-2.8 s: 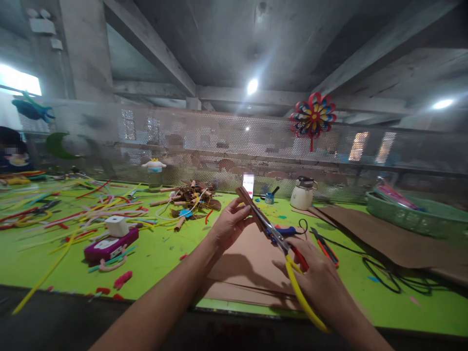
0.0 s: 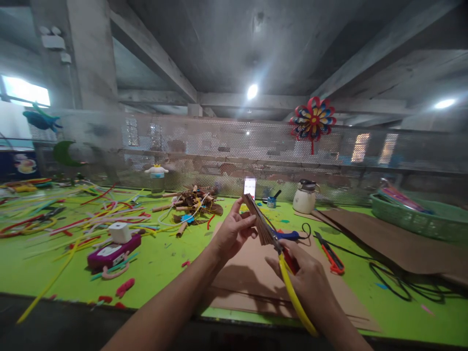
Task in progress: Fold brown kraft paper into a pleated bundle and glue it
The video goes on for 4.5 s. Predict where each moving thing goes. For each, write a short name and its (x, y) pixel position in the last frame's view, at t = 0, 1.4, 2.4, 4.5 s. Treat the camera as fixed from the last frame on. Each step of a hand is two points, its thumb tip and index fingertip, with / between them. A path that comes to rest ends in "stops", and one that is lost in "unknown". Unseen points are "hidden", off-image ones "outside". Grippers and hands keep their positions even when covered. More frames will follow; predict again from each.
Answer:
pleated brown paper bundle: (257, 219) (259, 221) (260, 222) (257, 232)
scissors with yellow and red handles: (282, 257) (282, 256) (283, 256) (335, 238)
left hand: (256, 218)/(250, 201) (258, 222)/(256, 203) (258, 224)/(257, 203) (258, 231)/(262, 231)
right hand: (272, 259)/(276, 247) (270, 255)/(277, 238) (271, 256)/(276, 241) (324, 230)/(326, 231)

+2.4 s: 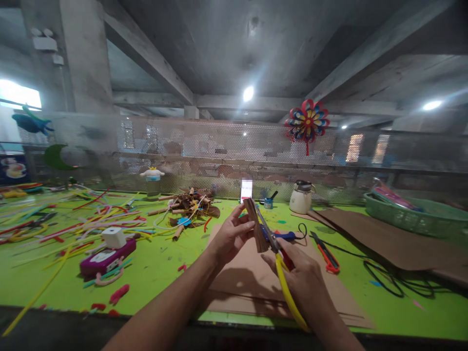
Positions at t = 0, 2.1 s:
pleated brown paper bundle: (256, 224) (254, 234)
scissors with yellow and red handles: (279, 257) (330, 238)
left hand: (254, 225)/(253, 205) (255, 233)/(258, 232)
right hand: (268, 258)/(272, 243) (320, 230)/(321, 231)

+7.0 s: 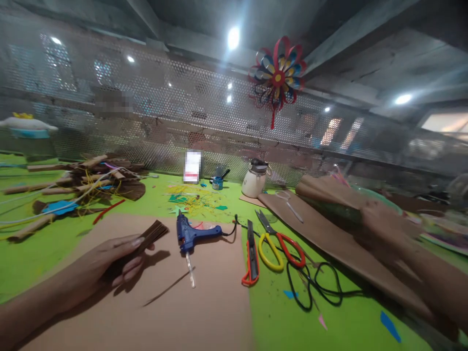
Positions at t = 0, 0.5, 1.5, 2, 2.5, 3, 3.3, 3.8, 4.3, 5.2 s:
pleated brown paper bundle: hidden (132, 268) (124, 275) (117, 278) (128, 263) (121, 269) (127, 267) (135, 269) (135, 273) (129, 271)
scissors with yellow and red handles: (277, 243) (277, 243) (277, 243) (288, 246) (301, 249) stops
large brown kraft paper sheet: hidden (343, 235) (335, 231) (330, 229) stops

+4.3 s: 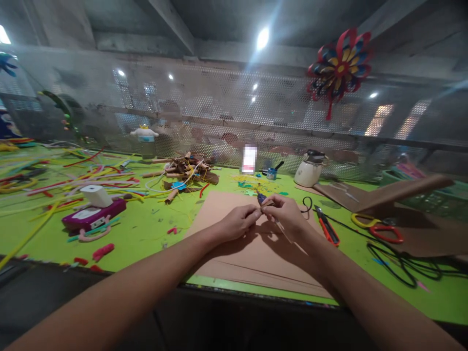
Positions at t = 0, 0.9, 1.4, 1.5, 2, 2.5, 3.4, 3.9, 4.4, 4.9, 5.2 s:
pleated brown paper bundle: (254, 216) (254, 213) (258, 208) (257, 211) (254, 200) (239, 200) (240, 198) (240, 200) (240, 201) (237, 200) (230, 192)
thin yellow string: hidden hidden hidden hidden hidden hidden hidden (251, 174) (255, 175) (248, 172) (240, 160)
left hand: (264, 214)/(265, 223) (260, 207)/(264, 222) (264, 209)/(257, 221) (263, 209)/(261, 222) (259, 200)/(259, 210) (241, 198)/(246, 203) (243, 197)/(246, 201) (241, 198)/(247, 202) (241, 200)/(246, 201) (238, 199)/(243, 201) (231, 192)/(236, 194)
right hand: (264, 210)/(264, 209) (266, 208)/(265, 206) (262, 203)/(266, 210) (262, 201)/(265, 210) (273, 176)/(272, 182) (271, 175)/(274, 178) (268, 177)/(270, 177) (273, 178)/(275, 181) (266, 182)/(267, 185) (258, 164)/(257, 166) (259, 161)/(264, 163)

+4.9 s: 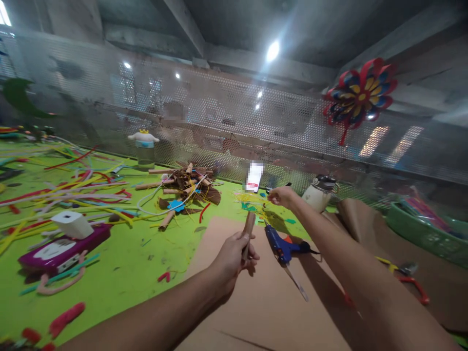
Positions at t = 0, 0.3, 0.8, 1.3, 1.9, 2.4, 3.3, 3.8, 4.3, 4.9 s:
pleated brown paper bundle: (247, 236) (240, 226) (241, 223) (237, 213) (203, 193) (155, 168) (224, 202) (230, 199) (230, 213) (259, 237)
thin yellow string: (263, 205) (265, 203) (271, 189) (248, 230) (289, 215) (263, 201) outside outside hidden hidden
left hand: (249, 236)/(254, 238) (241, 226)/(247, 229) (243, 225)/(249, 227) (239, 213)/(245, 214) (210, 195)/(211, 191) (164, 170)/(166, 168) (224, 203)/(229, 201) (230, 203)/(236, 203) (230, 217)/(230, 221) (263, 234)/(268, 240)
right hand: (268, 187)/(266, 188) (273, 188)/(278, 190) (277, 161)/(279, 163) (254, 213)/(252, 215) (282, 199)/(281, 200) (299, 195)/(302, 200) (238, 330)/outside unknown

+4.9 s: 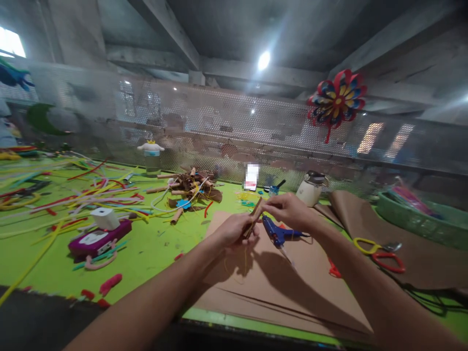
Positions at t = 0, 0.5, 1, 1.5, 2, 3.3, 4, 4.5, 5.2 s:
pleated brown paper bundle: (253, 219) (258, 223) (265, 226) (262, 228) (236, 210) (240, 219) (262, 226) (261, 225) (237, 212)
thin yellow string: (241, 258) (243, 264) (247, 266) (255, 270) (245, 249) (238, 251) (244, 261) (248, 265) (236, 257)
left hand: (256, 217)/(261, 221) (261, 224)/(265, 229) (267, 222)/(273, 234) (265, 225)/(268, 233) (239, 205)/(243, 212) (242, 213)/(247, 218) (266, 223)/(270, 237) (261, 220)/(269, 230) (239, 208)/(242, 212)
right hand: (264, 207)/(265, 219) (268, 209)/(279, 218) (274, 207)/(279, 214) (271, 209)/(273, 217) (246, 231)/(246, 221) (242, 262)/(241, 267) (276, 204)/(266, 208) (276, 213)/(280, 221) (247, 238)/(245, 245)

